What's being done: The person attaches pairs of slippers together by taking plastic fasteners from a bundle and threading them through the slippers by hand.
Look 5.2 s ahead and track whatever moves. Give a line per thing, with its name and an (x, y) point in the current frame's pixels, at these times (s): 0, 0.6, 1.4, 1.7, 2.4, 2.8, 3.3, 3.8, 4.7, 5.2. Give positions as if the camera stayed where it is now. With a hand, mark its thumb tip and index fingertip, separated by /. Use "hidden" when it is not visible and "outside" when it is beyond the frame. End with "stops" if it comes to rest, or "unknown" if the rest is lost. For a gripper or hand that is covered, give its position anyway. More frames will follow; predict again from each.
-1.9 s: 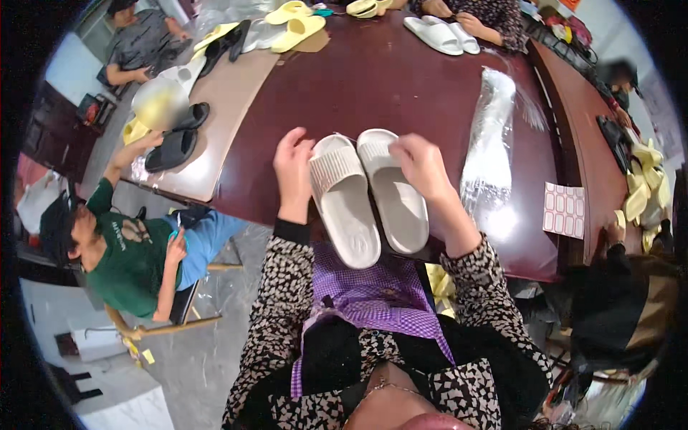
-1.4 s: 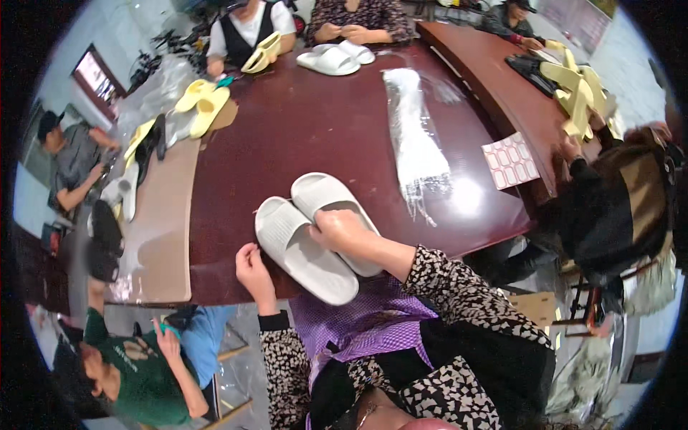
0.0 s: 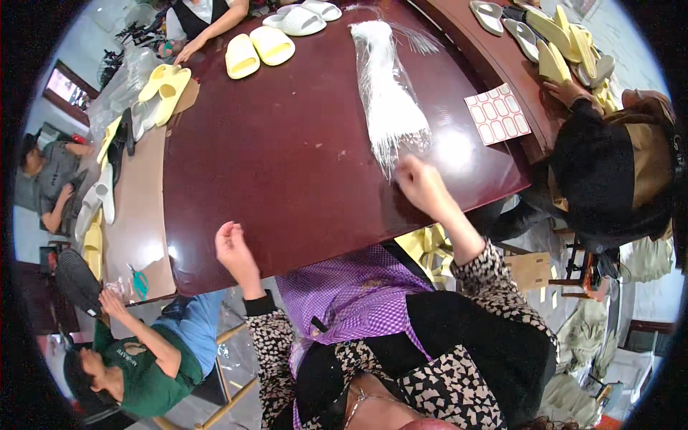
thin clear plastic fastener: (396, 172) (387, 225) (208, 261) (235, 260) (269, 211) (273, 183) (276, 181) (279, 175) (313, 121) (308, 128)
left hand: (235, 227)/(234, 222) (368, 222)/(369, 217) (202, 309)/(200, 304) (247, 275)/(251, 268) (248, 279)/(245, 268) (248, 281)/(246, 272) (250, 278)/(249, 270) (249, 278)/(247, 270) (177, 356)/(166, 326) (187, 345)/(180, 316)
right hand: (402, 172)/(401, 167) (408, 232)/(409, 226) (359, 154)/(348, 139) (284, 261)/(271, 256) (290, 205)/(287, 207) (289, 186)/(286, 189) (290, 183)/(286, 186) (293, 181)/(289, 183) (318, 128)/(311, 129) (314, 133)/(309, 136)

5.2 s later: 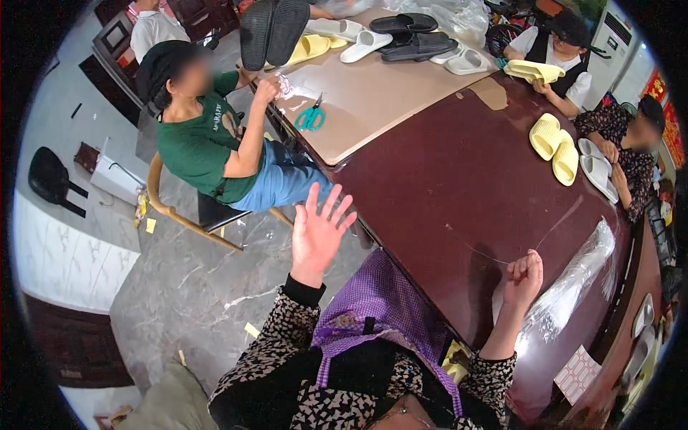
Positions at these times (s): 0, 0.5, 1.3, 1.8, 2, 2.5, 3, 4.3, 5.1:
pair of black slippers: (272, 30) (272, 30) (272, 30) (272, 30) (272, 30) (430, 149) (481, 222) (482, 243) (482, 243)
thin clear plastic fastener: (536, 247) (542, 243) (536, 230) (527, 242) (557, 249) (548, 251) (545, 243) (476, 324) (489, 244)
left hand: (296, 205)/(319, 185) (265, 173)/(285, 165) (412, 226)/(416, 215) (395, 200)/(397, 188) (369, 170)/(368, 159) (424, 146)/(421, 127) (473, 221)/(460, 206) (458, 319)/(465, 315) (476, 245)/(476, 244)
right hand: (535, 254)/(530, 251) (540, 255)/(533, 250) (526, 237)/(526, 232) (552, 246)/(550, 241) (547, 259)/(544, 255) (540, 257)/(538, 254) (536, 251)/(534, 249) (501, 299)/(499, 302) (507, 246)/(510, 252)

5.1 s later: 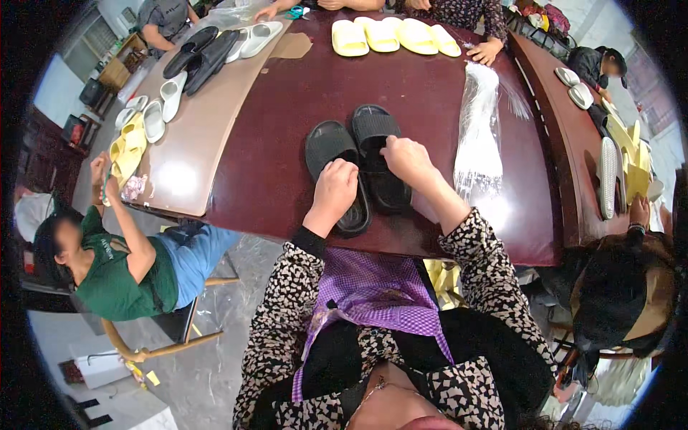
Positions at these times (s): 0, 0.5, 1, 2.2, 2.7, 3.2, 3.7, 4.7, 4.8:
pair of black slippers: (359, 167) (359, 167) (359, 167) (359, 167) (359, 167) (361, 205) (362, 211) stops
thin clear plastic fastener: (368, 161) (374, 154) (369, 156) (304, 130) (344, 97) (339, 127) (340, 132) (333, 142) (334, 145)
left hand: (355, 171)/(354, 171) (353, 169)/(352, 168) (355, 167)/(353, 167) (352, 167)/(352, 163) (335, 145)/(332, 132) (323, 148)/(327, 145) stops
right hand: (386, 149)/(395, 151) (388, 99)/(398, 104) (362, 96)/(366, 96) (311, 130)/(312, 131) (347, 101)/(346, 102) (344, 130)/(344, 130) (345, 134)/(343, 136) (339, 145)/(340, 146) (340, 146)/(342, 148)

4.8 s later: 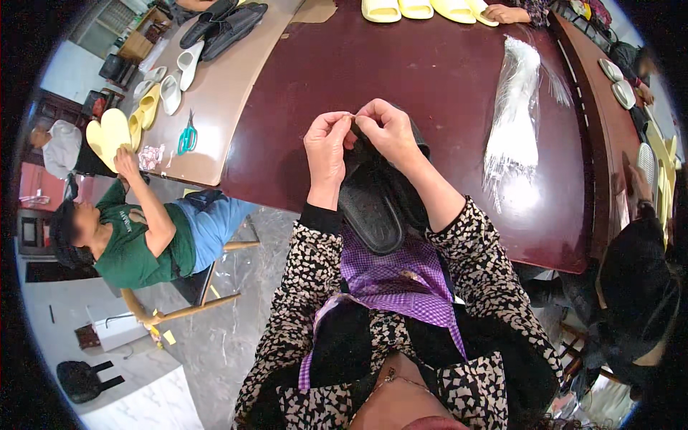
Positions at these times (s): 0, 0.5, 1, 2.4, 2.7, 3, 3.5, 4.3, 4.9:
pair of black slippers: (383, 191) (383, 189) (382, 190) (386, 162) (537, 100) (629, 121) (635, 130) stops
thin clear plastic fastener: (354, 116) (353, 116) (353, 120) (340, 126) hidden hidden hidden hidden hidden
left hand: (346, 117)/(347, 115) (345, 116)/(348, 114) (347, 121)/(348, 121) (298, 146)/(296, 137) (300, 139)/(299, 131) (302, 137)/(301, 128) (296, 144)/(294, 136) (425, 185)/(427, 178) (466, 208)/(473, 203)
right hand: (360, 118)/(362, 120) (359, 117)/(360, 118) (360, 120)/(361, 119) (389, 153)/(401, 151) (560, 96)/(564, 102) (624, 113)/(621, 107) (492, 178)/(502, 172) (491, 203)/(489, 201) (487, 212)/(489, 210)

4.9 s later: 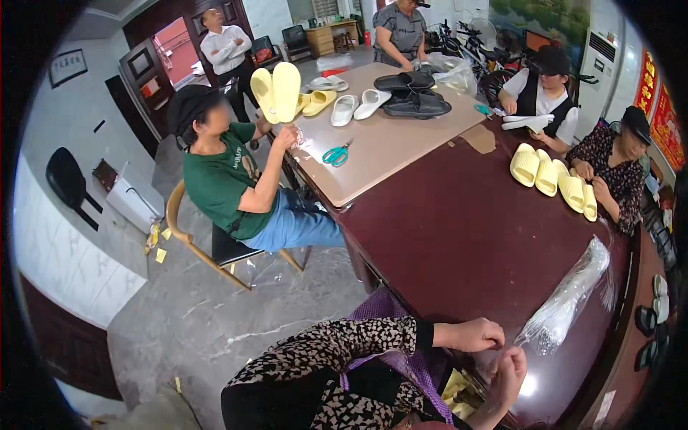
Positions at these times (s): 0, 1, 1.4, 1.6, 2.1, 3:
thin clear plastic fastener: (509, 346) (372, 253) (293, 218) hidden hidden (429, 287)
left hand: (492, 348)/(499, 347) (347, 244)/(351, 241) (297, 224)/(301, 222) (297, 222)/(302, 222) (330, 237)/(334, 232) (427, 293)/(431, 293)
right hand: (505, 357)/(507, 355) (527, 331)/(534, 317) (521, 331)/(524, 325) (514, 347)/(517, 344) (512, 331)/(514, 324) (435, 281)/(432, 279)

